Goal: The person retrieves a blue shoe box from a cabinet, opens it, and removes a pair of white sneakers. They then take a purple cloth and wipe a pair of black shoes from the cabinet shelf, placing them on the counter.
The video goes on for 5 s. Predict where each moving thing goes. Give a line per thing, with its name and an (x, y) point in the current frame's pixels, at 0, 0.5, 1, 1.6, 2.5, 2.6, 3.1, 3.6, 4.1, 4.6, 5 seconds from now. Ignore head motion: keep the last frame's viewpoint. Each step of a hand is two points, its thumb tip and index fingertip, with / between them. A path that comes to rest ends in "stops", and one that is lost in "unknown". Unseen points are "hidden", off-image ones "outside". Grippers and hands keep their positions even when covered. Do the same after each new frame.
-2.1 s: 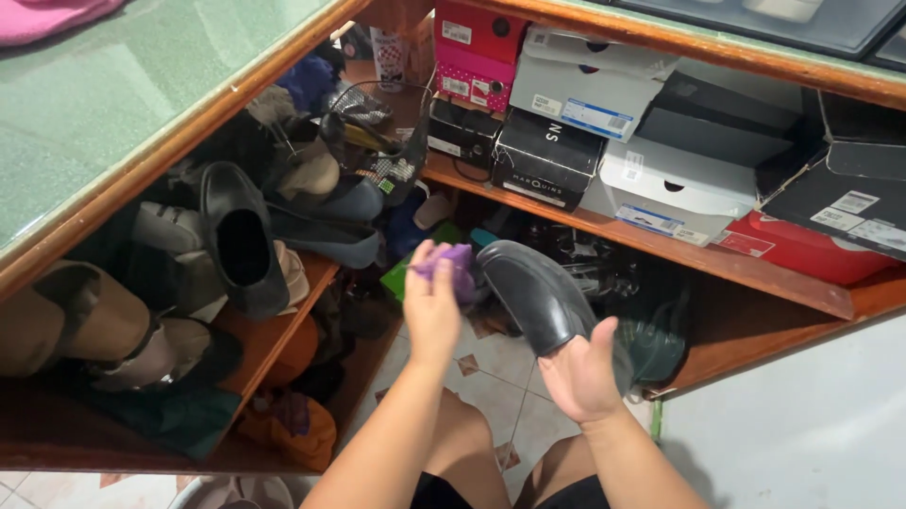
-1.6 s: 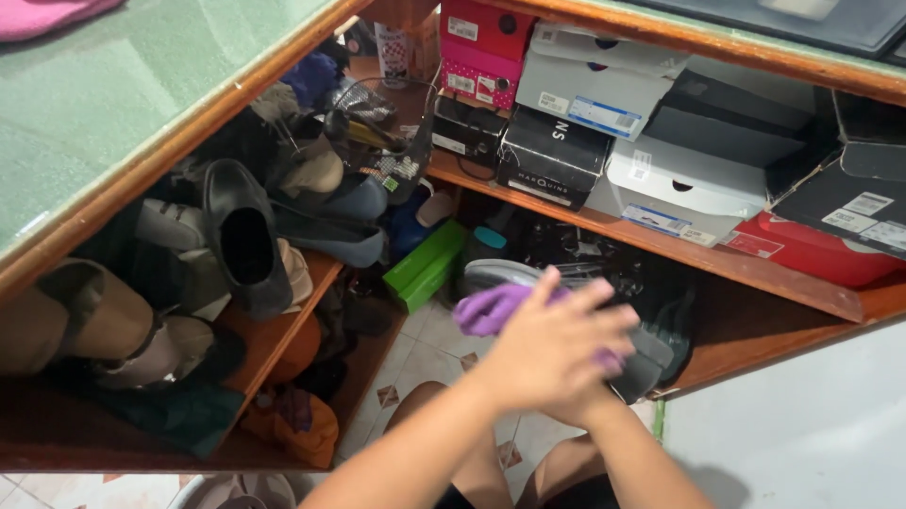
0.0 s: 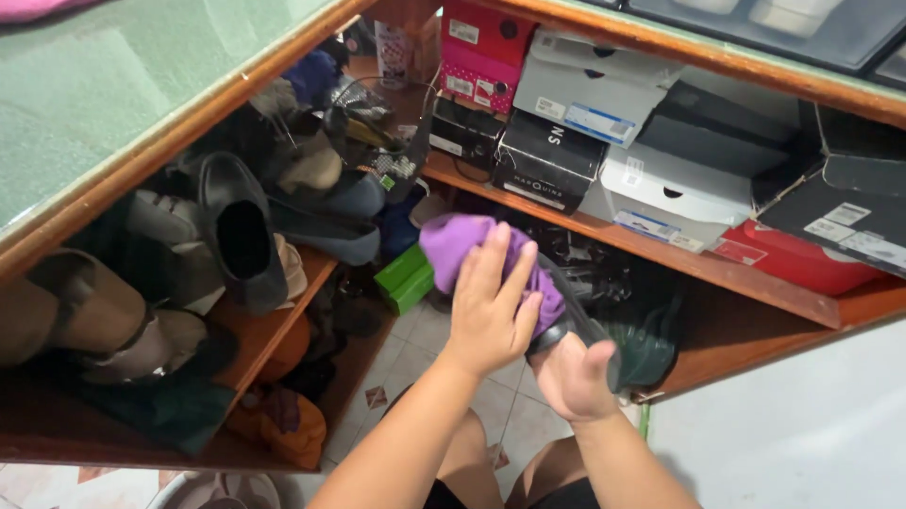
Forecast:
black leather shoe: (566, 314) (559, 293) (569, 273) (596, 289) (541, 297) (544, 298) (593, 303) (618, 280) (609, 317) (583, 349) (624, 355)
purple cloth: (474, 257) (507, 330) (528, 288) (555, 349) (508, 343) (511, 346) (502, 301) (589, 320) (568, 334) (528, 302) (545, 315)
left hand: (538, 297)/(515, 241) (528, 354)/(531, 327) (567, 329)/(578, 302) (562, 365)/(570, 323) (517, 296)/(528, 281) (524, 302)/(536, 284) (478, 282)/(497, 280) (607, 382)/(613, 350) (595, 345)/(550, 290) (535, 300)/(511, 264) (593, 346)/(580, 285)
right hand: (599, 345)/(523, 287) (676, 302)/(560, 268) (673, 310)/(570, 275) (698, 311)/(610, 269) (566, 339)/(541, 309) (556, 345)/(539, 311) (588, 299)/(582, 285) (599, 308)/(576, 292) (576, 321)/(549, 309) (562, 312)/(538, 291) (597, 327)/(577, 282)

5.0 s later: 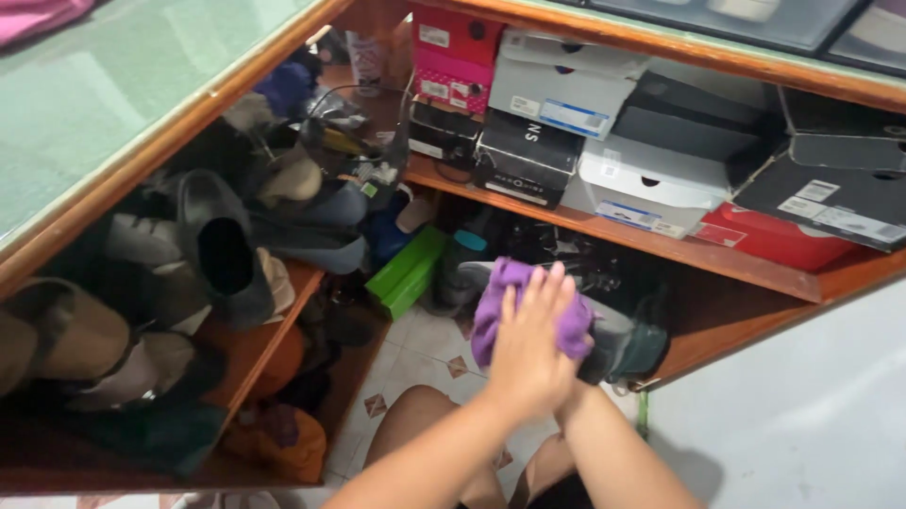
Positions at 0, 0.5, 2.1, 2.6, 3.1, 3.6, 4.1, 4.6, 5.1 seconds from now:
black leather shoe: (602, 336) (546, 318) outside outside outside stops
black leather shoe: (224, 249) (224, 249) hidden hidden hidden (218, 251) (361, 287) (492, 291) (497, 306)
purple cloth: (524, 304) (448, 291) hidden hidden hidden (371, 366) (329, 317) (459, 313) (394, 287)
left hand: (572, 331)/(555, 272) (465, 270)/(497, 264) unknown
right hand: (575, 312)/(554, 269) (566, 310)/(549, 293) outside outside (253, 22)/(253, 8) (222, 321)/(228, 291) (403, 391)/(410, 354) (552, 273)/(490, 270) (588, 273)/(498, 270)

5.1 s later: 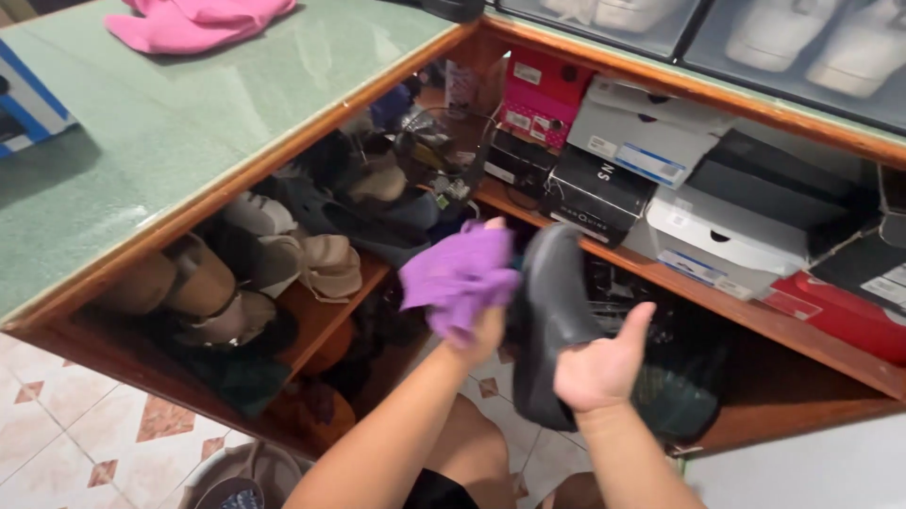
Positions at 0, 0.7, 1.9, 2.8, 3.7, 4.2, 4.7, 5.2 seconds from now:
black leather shoe: (553, 318) (564, 348) (585, 351) (645, 367) (602, 359) (633, 396) (605, 370) (580, 330)
purple cloth: (460, 280) (548, 265) (503, 274) (568, 327) (484, 292) (570, 351) (511, 307) (475, 309)
left hand: (514, 283)/(507, 257) (571, 290)/(576, 229) (522, 265)/(503, 227) (589, 354)/(613, 325) (511, 291)/(516, 272) (587, 360)/(608, 327) (523, 296)/(521, 279) (498, 306)/(492, 294)
right hand: (652, 302)/(561, 284) (662, 328)/(561, 299) (532, 387)/(550, 369) (573, 371)/(554, 329) (537, 387)/(544, 351) (536, 390)/(535, 361) (536, 388)/(559, 338) (680, 347)/(616, 308)

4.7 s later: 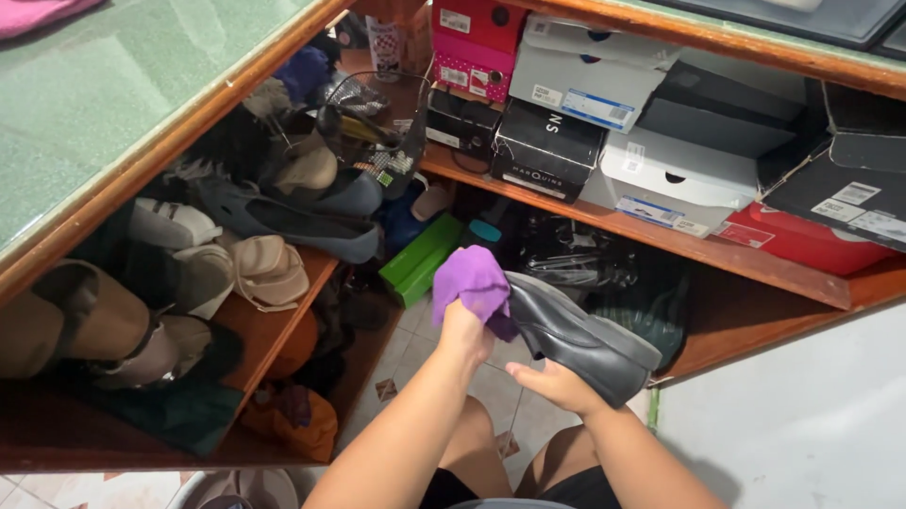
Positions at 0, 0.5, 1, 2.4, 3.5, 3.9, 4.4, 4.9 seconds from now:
black leather shoe: (573, 336) (544, 299) hidden (579, 276) (568, 317) (605, 259) (552, 229) (593, 313)
purple cloth: (471, 286) (436, 293) (552, 335) (495, 325) (574, 259) (537, 380) (571, 319) (432, 246)
left hand: (482, 273)/(478, 255) (458, 286)/(451, 274) (579, 314)/(575, 276) (493, 281)/(500, 285) (605, 254)/(605, 180) (573, 365)/(558, 314) (601, 316)/(606, 259) (457, 220)/(485, 227)
right hand: (507, 368)/(523, 311) (643, 304)/(576, 272) (612, 279)/(577, 279) (511, 378)/(514, 352) (672, 282)/(590, 245) (711, 276)/(604, 234) (643, 308)/(563, 266) (514, 354)/(553, 324)

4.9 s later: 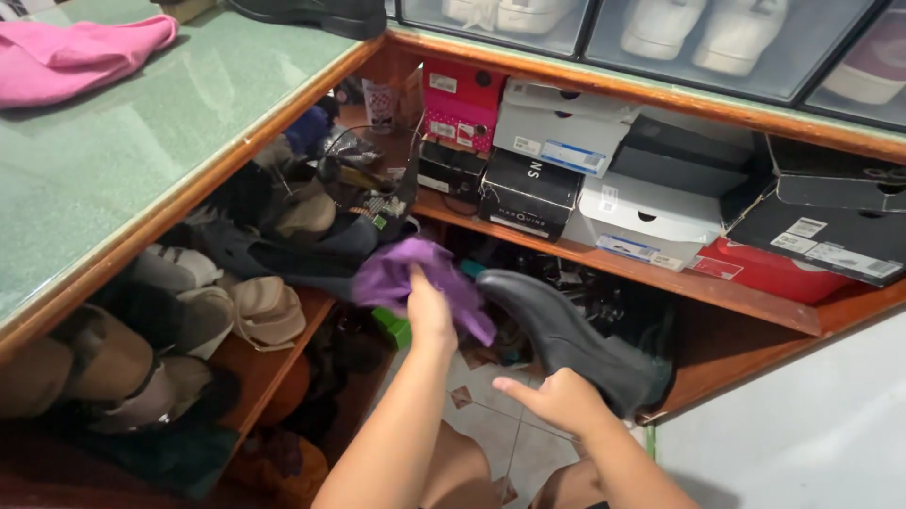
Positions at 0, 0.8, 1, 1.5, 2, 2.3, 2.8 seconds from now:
black leather shoe: (573, 342) (576, 356) (538, 349) (486, 302) (467, 299) (466, 284) (402, 273)
purple cloth: (418, 283) (494, 290) (424, 287) (461, 354) (400, 328) (462, 364) (411, 344)
left hand: (441, 257)/(468, 263) (503, 293)/(490, 259) (431, 273)/(460, 265) (473, 340)/(510, 335) (430, 321)/(463, 311) (472, 352)/(498, 343) (428, 313)/(442, 326)
right hand: (500, 386)/(537, 355) (492, 391)/(503, 378) (473, 399)/(489, 379) (464, 343)/(457, 311) (466, 335)/(451, 333) (478, 314)/(458, 314) (452, 384)/(442, 328)

